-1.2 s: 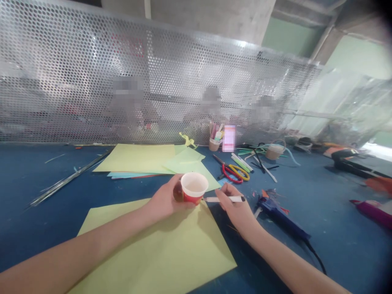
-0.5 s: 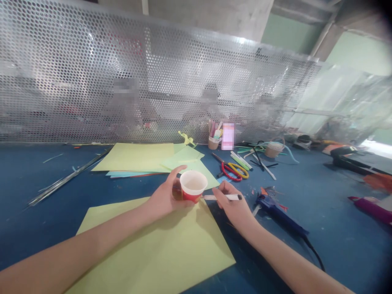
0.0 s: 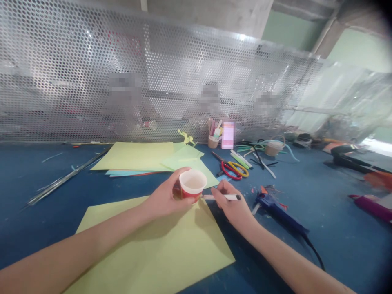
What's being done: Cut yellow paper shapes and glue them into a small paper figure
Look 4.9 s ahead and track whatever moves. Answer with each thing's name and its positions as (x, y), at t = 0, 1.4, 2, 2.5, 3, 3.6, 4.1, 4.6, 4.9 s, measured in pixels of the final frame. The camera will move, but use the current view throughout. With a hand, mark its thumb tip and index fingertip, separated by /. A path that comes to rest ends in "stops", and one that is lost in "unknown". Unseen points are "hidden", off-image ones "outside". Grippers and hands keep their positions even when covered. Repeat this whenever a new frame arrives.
red and white paper cup: (192, 185) (190, 188) (187, 188) (187, 187) (183, 188) stops
white marker pen: (220, 197) (212, 212) (199, 213) (194, 219) (206, 164) (174, 168) (168, 171) (167, 174) (168, 175)
left hand: (194, 199)/(191, 170) (187, 190)/(189, 172) (185, 191)/(186, 172) (185, 192)/(186, 172) (183, 192)/(185, 172) stops
right hand: (212, 188)/(222, 198) (198, 204)/(211, 212) (187, 208)/(196, 214) (183, 216)/(186, 219) (207, 150)/(209, 163) (167, 167)/(172, 170) (158, 171)/(167, 176) (161, 173)/(167, 178) (161, 175)/(167, 179)

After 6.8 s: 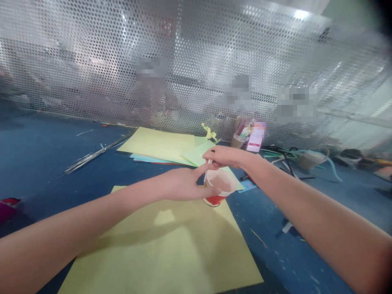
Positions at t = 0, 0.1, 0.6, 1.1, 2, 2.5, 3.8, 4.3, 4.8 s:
red and white paper cup: (217, 187) (219, 187) (228, 187) (228, 188) (228, 189) (229, 189) (227, 189) (241, 206) (247, 226)
white marker pen: (209, 167) (212, 165) (226, 166) (238, 172) (250, 190) (252, 194) (264, 190) (279, 183) (275, 186)
left hand: (223, 191)/(212, 167) (226, 191)/(215, 167) (232, 191)/(223, 170) (231, 192)/(223, 169) (231, 192)/(223, 169) (230, 192)/(223, 169) (228, 191)/(225, 171) (248, 192)/(237, 177) (260, 257)/(245, 200)
right hand: (205, 159)/(208, 165) (208, 159)/(210, 165) (226, 159)/(226, 166) (236, 162)/(237, 173) (254, 173)/(256, 188) (256, 176)/(258, 192) (280, 174)/(276, 191) (308, 171)/(288, 181) (302, 172)/(283, 186)

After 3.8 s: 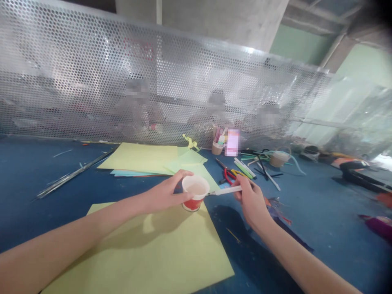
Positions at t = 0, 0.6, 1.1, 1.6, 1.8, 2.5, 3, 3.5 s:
red and white paper cup: (195, 193) (201, 206) (205, 222) (204, 220) (203, 221) (203, 221) (206, 219) (206, 221)
white marker pen: (228, 190) (239, 182) (235, 185) (235, 186) (234, 185) (245, 214) (241, 228) (241, 233)
left hand: (194, 195)/(194, 177) (202, 192)/(201, 181) (211, 244)/(207, 200) (208, 248)/(216, 195) (207, 211)/(214, 186) (219, 240)/(222, 202) (224, 240)/(222, 203) (224, 238)/(222, 205)
right hand: (238, 175)/(236, 189) (257, 170)/(245, 180) (252, 171)/(241, 184) (249, 171)/(239, 184) (250, 171)/(240, 184) (244, 194)/(244, 212) (240, 215)/(239, 232) (238, 221)/(239, 239)

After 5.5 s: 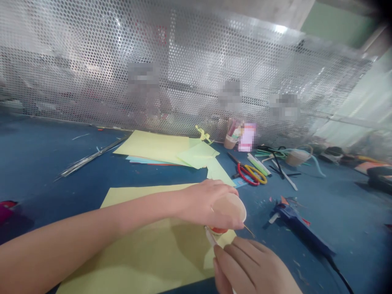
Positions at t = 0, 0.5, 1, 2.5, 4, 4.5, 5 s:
red and white paper cup: (225, 214) (226, 214) (227, 214) (229, 217) (234, 213) stops
white marker pen: (216, 247) (232, 253) (251, 259) hidden hidden hidden hidden
left hand: (248, 234)/(240, 199) (249, 233)/(240, 199) (249, 235)/(242, 199) (247, 220)/(249, 210) (252, 231)/(251, 203) stops

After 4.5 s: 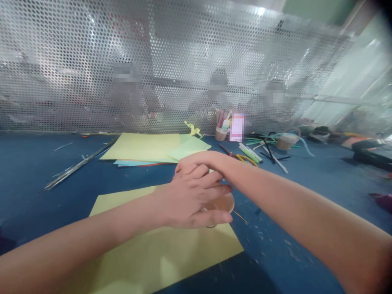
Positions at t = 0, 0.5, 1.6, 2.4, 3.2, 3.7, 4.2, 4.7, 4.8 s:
red and white paper cup: (217, 205) (218, 205) (220, 207) (224, 208) (224, 210) (224, 210) (219, 199) (187, 146) (191, 151)
white marker pen: hidden hidden hidden (238, 186) (252, 212) (253, 218) (283, 166) (249, 162) (246, 161)
left hand: (233, 222)/(235, 193) (233, 224)/(234, 194) (236, 222)/(235, 194) (237, 218)/(238, 193) (238, 217)/(239, 195) (238, 218)/(239, 195) (230, 190)/(231, 175) (174, 131)/(183, 139) (181, 136)/(186, 142)

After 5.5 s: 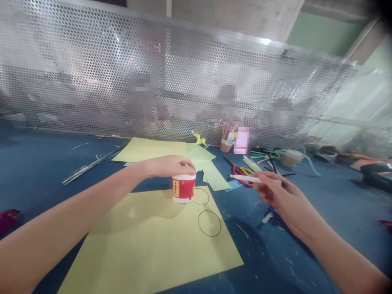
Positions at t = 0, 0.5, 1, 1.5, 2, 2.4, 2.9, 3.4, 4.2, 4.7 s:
red and white paper cup: (184, 187) (177, 191) (177, 191) (191, 161) (221, 153) (224, 159) stops
white marker pen: (252, 180) (248, 180) (235, 191) (243, 181) (256, 177) (259, 164) (260, 174) (253, 186) (236, 195) (243, 185)
black marker cap: hidden hidden hidden hidden hidden hidden hidden (222, 177) (216, 189) (232, 175)
left hand: (197, 171)/(198, 174) (187, 194)/(188, 179) (189, 197)/(188, 178) (195, 158)/(191, 144) (222, 158)/(217, 144) (233, 156)/(230, 141) (241, 178)/(234, 178) (223, 179)/(224, 175) (215, 192)/(218, 188) (196, 202)/(193, 186)
right hand: (258, 174)/(254, 176) (250, 176)/(245, 178) (229, 204)/(228, 200) (245, 197)/(237, 193) (262, 183)/(249, 175) (263, 176)/(252, 172) (263, 175)/(258, 173) (256, 186)/(249, 188) (234, 196)/(223, 192) (251, 181)/(245, 175)

